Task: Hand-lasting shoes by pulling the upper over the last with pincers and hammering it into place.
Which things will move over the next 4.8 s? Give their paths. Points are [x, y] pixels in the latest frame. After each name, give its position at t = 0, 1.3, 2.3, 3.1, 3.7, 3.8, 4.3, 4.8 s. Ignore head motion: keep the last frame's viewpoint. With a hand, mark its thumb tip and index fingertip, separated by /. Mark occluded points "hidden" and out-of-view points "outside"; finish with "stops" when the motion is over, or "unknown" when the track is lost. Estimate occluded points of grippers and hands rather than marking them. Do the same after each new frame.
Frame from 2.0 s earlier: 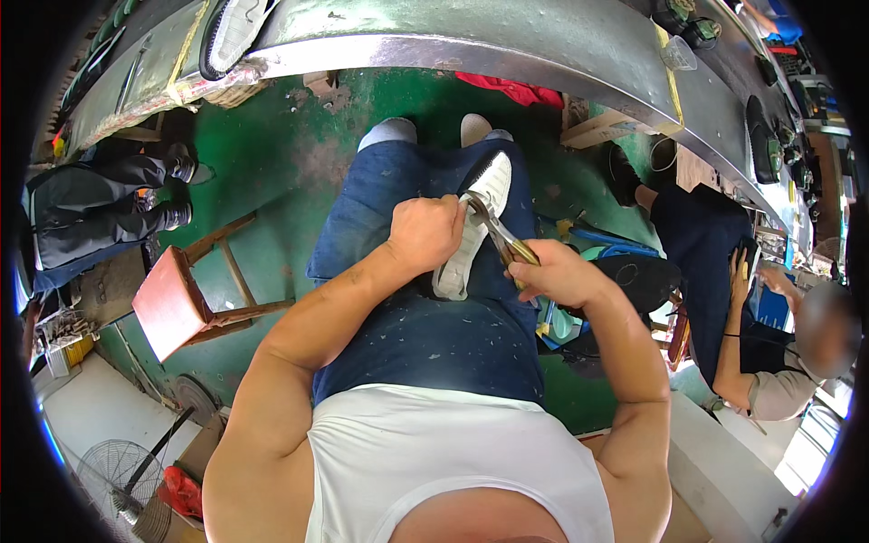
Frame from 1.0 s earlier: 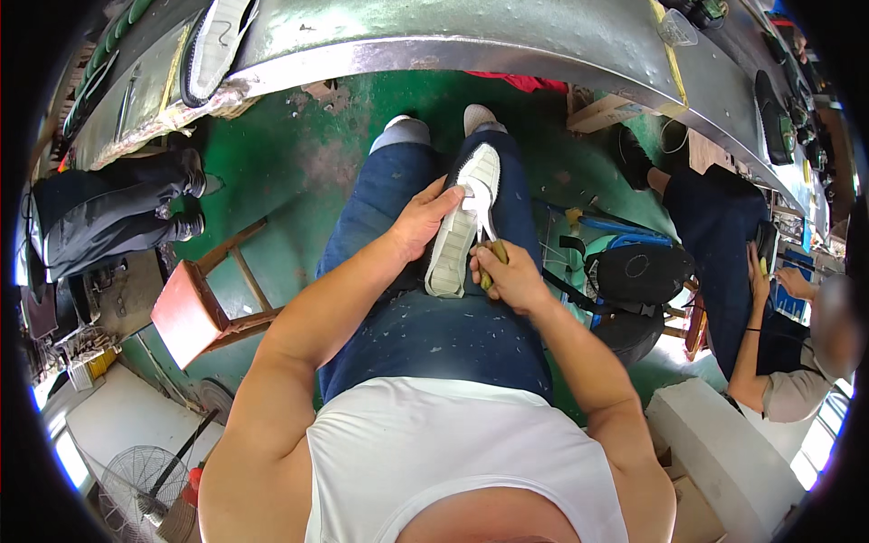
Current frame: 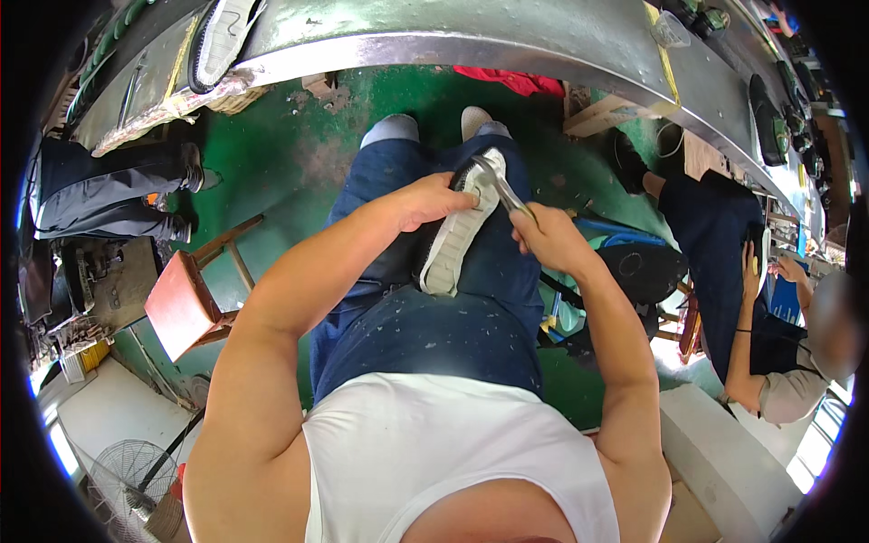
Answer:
metal lasting pincers: [506, 193] [485, 262] [472, 246] [509, 235] [494, 240] [491, 239] [519, 205] [507, 205]
black shoe on green last: [460, 224] [465, 219] [463, 220] [443, 203] [444, 200] [444, 200] [442, 191] [442, 179]
left hand: [482, 202]/[479, 196] [468, 223]/[463, 185] [448, 271]/[431, 196] [440, 154]/[457, 171] [444, 160]/[453, 167] [441, 157]/[454, 169] [413, 127]/[452, 144] [413, 115]/[453, 132]
right hand: [515, 216]/[521, 232] [514, 283]/[514, 248] [480, 274]/[493, 265] [516, 267]/[518, 253] [506, 274]/[509, 239] [507, 276]/[510, 245] [502, 242]/[497, 219] [493, 237]/[494, 228]

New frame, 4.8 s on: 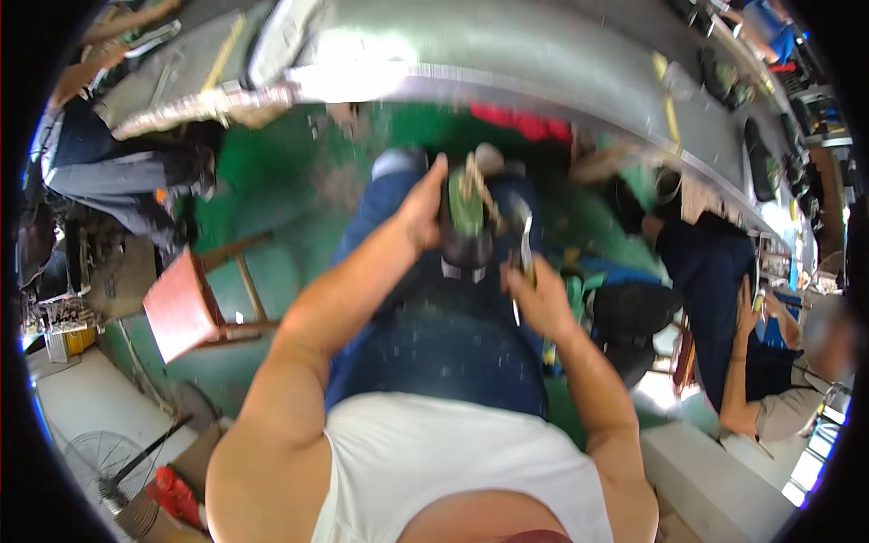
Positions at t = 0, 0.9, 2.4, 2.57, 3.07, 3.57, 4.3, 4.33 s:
metal lasting pincers: [524, 247] [485, 318] [484, 313] [485, 311] [489, 305] [527, 283] [481, 265] [481, 265]
black shoe on green last: [466, 220] [475, 237] [461, 17] outside outside outside hidden hidden
black shoe on green last: [282, 38] [282, 38] [282, 38] [282, 38] [286, 54] [289, 70] [436, 267] [436, 267]
left hand: [445, 159]/[480, 179] [451, 176]/[477, 189] [463, 21]/[456, 6] outside outside [325, 19]/[319, 11] [432, 217]/[438, 181] [435, 219]/[441, 182]
right hand: [510, 275]/[509, 268] [460, 283]/[484, 205] [502, 320]/[514, 305] [504, 319]/[516, 305] [505, 316]/[518, 303] [535, 308]/[530, 296] [483, 309]/[476, 287] [482, 307]/[475, 285]

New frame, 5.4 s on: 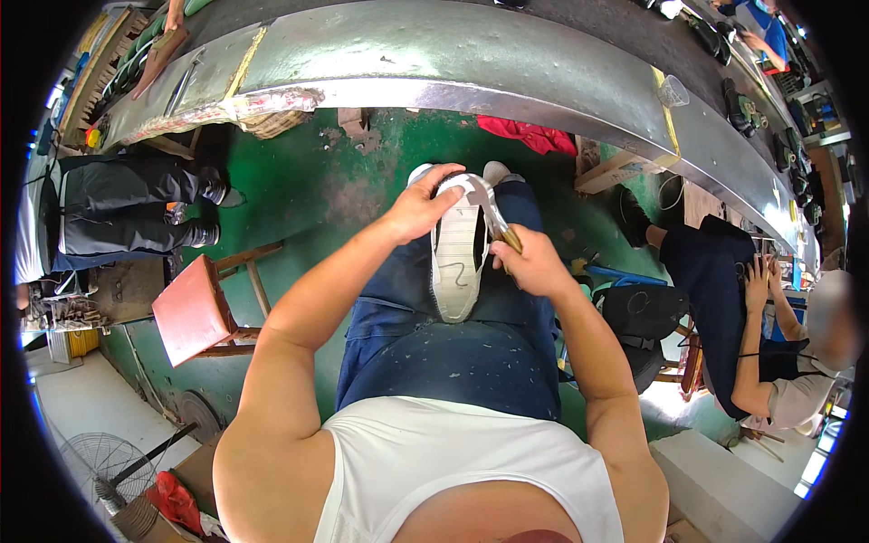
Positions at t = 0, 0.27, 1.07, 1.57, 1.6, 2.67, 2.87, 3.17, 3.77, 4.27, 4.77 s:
metal lasting pincers: [497, 221] [498, 225] [520, 269] [548, 274] [553, 281] [529, 281] [530, 245] [536, 221] [504, 215] [517, 196] [528, 201]
black shoe on green last: [459, 247] [460, 248] [468, 230] [487, 300] [485, 301] [483, 297] [490, 274] [476, 210] [479, 207] [472, 202] [491, 210]
left hand: [461, 194]/[467, 172] [465, 191]/[468, 169] [468, 209]/[476, 168] [479, 325]/[479, 266] [479, 327]/[480, 271] [473, 323]/[485, 294] [482, 299]/[501, 264] [470, 197]/[485, 159] [469, 183]/[486, 153] [468, 178]/[477, 147] [471, 211]/[465, 178]
right hand: [496, 247]/[495, 242] [504, 242]/[493, 247] [531, 291]/[527, 278] [510, 299]/[518, 269] [509, 302]/[520, 273] [483, 320]/[509, 261] [495, 300]/[514, 237] [523, 253]/[524, 244] [505, 241]/[511, 231] [511, 225]/[512, 216] [501, 229]/[505, 208]

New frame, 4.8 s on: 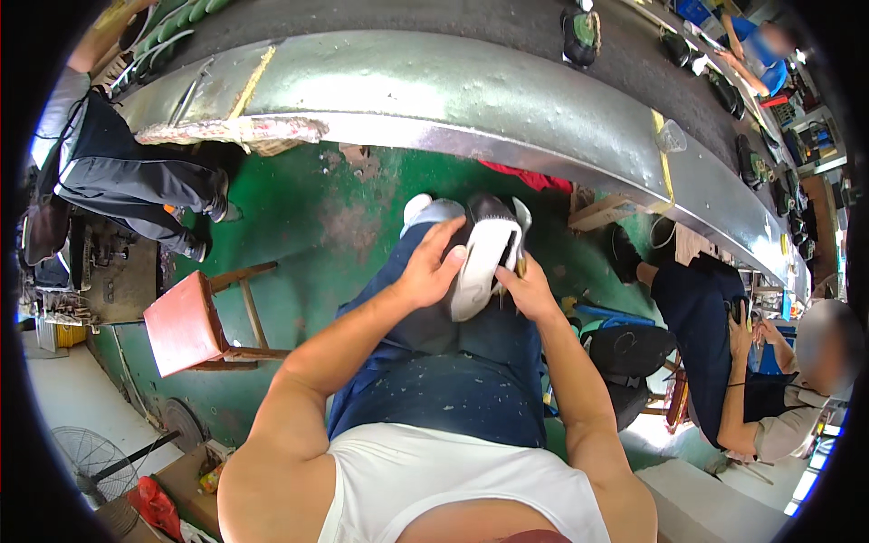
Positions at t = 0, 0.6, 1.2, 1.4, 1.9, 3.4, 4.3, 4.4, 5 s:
metal lasting pincers: [521, 244] [530, 284] [521, 315] [507, 325] [484, 321] [510, 302] [520, 313] [516, 309] [503, 287]
black shoe on green last: [485, 258] [486, 296] [479, 299] [484, 303] [477, 296] [483, 294] [483, 293] [484, 293] [476, 291]
left hand: [465, 254]/[461, 221] [489, 288]/[477, 265] [473, 316]/[471, 281] [475, 329]/[468, 284] [452, 271]/[460, 276] [464, 334]/[458, 274] [474, 281]/[463, 276] [475, 279]/[464, 282] [470, 254]/[485, 260]
right hand: [494, 271]/[498, 250] [504, 306]/[500, 295] [522, 337]/[526, 331] [520, 345]/[525, 334] [492, 345]/[499, 335] [508, 325]/[512, 323] [527, 341]/[529, 313] [525, 334]/[528, 305] [512, 310]/[521, 310]

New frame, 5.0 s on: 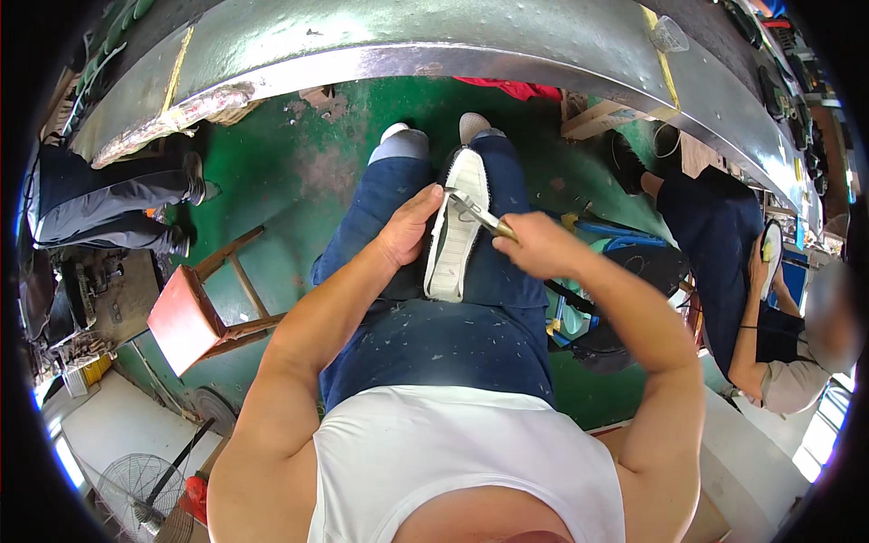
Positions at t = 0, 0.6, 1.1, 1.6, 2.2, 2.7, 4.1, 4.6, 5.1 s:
metal lasting pincers: [483, 217] [489, 240] [492, 174] [483, 250] [480, 274] [502, 283] [494, 281] stops
black shoe on green last: [455, 225] [457, 223] [463, 229] [462, 227] [465, 226] [469, 226] [443, 86] [447, 88] [493, 72]
left hand: [439, 185]/[461, 189] [467, 188]/[466, 182] [479, 201]/[461, 189] [481, 197]/[466, 186] [472, 228]/[451, 187] [458, 261]/[432, 205] [390, 74]/[467, 76] [434, 150]/[478, 101] [468, 114]/[504, 103]
right hand: [496, 244]/[509, 242] [491, 242]/[485, 256] [506, 201]/[519, 212] [504, 272]/[515, 259] [505, 298]/[520, 285] [518, 295]/[521, 315] [509, 250]/[521, 216] [471, 183]/[467, 173] [535, 110]/[556, 52]

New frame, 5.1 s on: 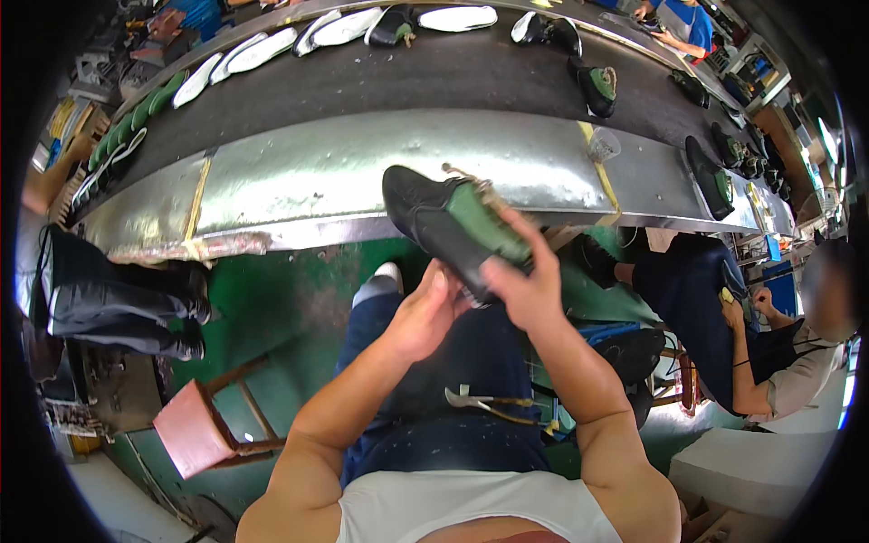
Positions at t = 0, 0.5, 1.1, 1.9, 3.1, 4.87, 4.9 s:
metal lasting pincers: [485, 403] [485, 403] [485, 403] hidden [519, 353] [465, 342] [466, 342]
black shoe on green last: [455, 231] [546, 77] [573, 77] stops
black shoe with white insole: [348, 27] [348, 27] [348, 27] [342, 65] [395, 339] [423, 367] [424, 366]
black shoe with white insole: [315, 33] [315, 33] [315, 33] [311, 54] [250, 180] stops
left hand: [439, 269]/[468, 252] [411, 298]/[419, 295] [334, 56]/[326, 58] [323, 72]/[291, 86] [398, 306]/[374, 249] [421, 328]/[423, 299] [421, 326]/[422, 299]
right hand: [488, 259]/[500, 205] [533, 88]/[552, 74] [530, 76]/[534, 68] [520, 89]/[524, 86] [512, 405]/[508, 386] [473, 385]/[481, 377] [473, 383]/[480, 375]

